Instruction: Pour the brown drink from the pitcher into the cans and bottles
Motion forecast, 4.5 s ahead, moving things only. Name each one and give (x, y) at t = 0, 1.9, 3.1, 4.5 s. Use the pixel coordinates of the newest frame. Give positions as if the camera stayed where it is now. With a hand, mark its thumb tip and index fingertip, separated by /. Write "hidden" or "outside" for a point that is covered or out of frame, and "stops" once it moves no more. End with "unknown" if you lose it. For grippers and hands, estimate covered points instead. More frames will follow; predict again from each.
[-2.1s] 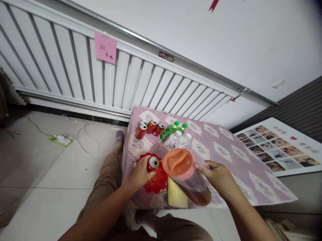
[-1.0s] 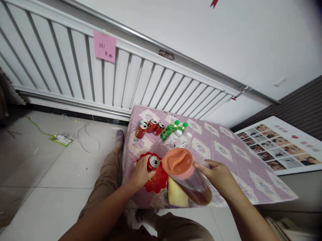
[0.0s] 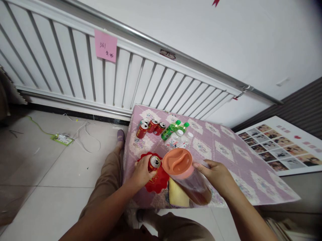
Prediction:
clear pitcher with orange lid: (186, 175) (194, 176) (193, 183) (204, 178)
left hand: (153, 172)/(152, 156) (153, 171)/(152, 154) (197, 172)/(203, 181) (132, 173)/(132, 168)
right hand: (192, 162)/(206, 173) (222, 181)/(225, 196) (222, 195)/(215, 206) (237, 184)/(234, 178)

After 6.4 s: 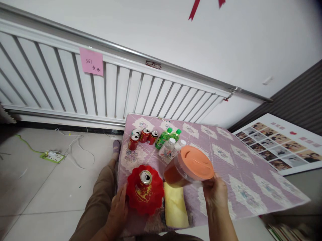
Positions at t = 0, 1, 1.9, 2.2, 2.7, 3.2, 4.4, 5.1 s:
clear pitcher with orange lid: (186, 168) (171, 161) (174, 163) stops
folded yellow cloth: (176, 206) (176, 206) (171, 201) (170, 196) (172, 197) (149, 167) (165, 194) (152, 189)
left hand: (124, 202)/(127, 185) (126, 201)/(128, 187) (124, 189)/(121, 175) (137, 189)/(134, 168) (143, 191)/(142, 167) (144, 187)/(144, 169) (142, 189)/(145, 167) (150, 185)/(149, 166)
right hand: (208, 171)/(212, 181) (189, 164)/(188, 174) (176, 204)/(182, 193) (169, 206)/(171, 191) (176, 204)/(176, 192) (156, 180)/(147, 167) (170, 203)/(168, 187) (156, 196)/(159, 180)

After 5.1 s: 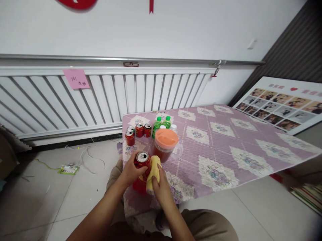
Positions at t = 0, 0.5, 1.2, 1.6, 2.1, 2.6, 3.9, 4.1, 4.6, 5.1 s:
red drink can: (143, 163) (141, 163) (143, 164) (143, 163) (140, 161) (147, 168) (144, 168) (144, 169) stops
folded yellow cloth: (153, 173) (153, 173) (158, 173) (151, 184) (157, 180) (159, 180) (194, 188) (187, 184) (173, 181) (171, 182)
left hand: (144, 167)/(142, 152) (145, 166)/(139, 153) (144, 169)/(140, 151) (143, 167)/(139, 151) (142, 164)/(134, 151) (146, 174)/(146, 155) (145, 172)/(142, 158) (146, 173)/(142, 159) stops
right hand: (155, 176)/(156, 163) (152, 179)/(153, 166) (156, 172)/(157, 161) (155, 176)/(153, 169) (162, 175)/(160, 169) (162, 174)/(162, 166) (197, 186)/(197, 179) (188, 182)/(187, 173) (172, 187)/(171, 173) (172, 184)/(173, 172)

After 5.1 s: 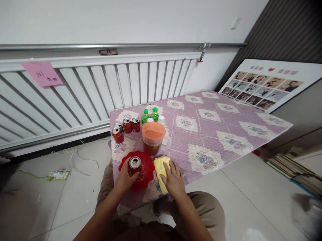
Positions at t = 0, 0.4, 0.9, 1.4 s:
left hand: (137, 171)/(131, 158) (137, 171)/(132, 156) (128, 169)/(122, 157) unknown
right hand: (163, 174)/(164, 163) (163, 174)/(166, 164) (149, 189)/(146, 188) (149, 189)/(147, 192)

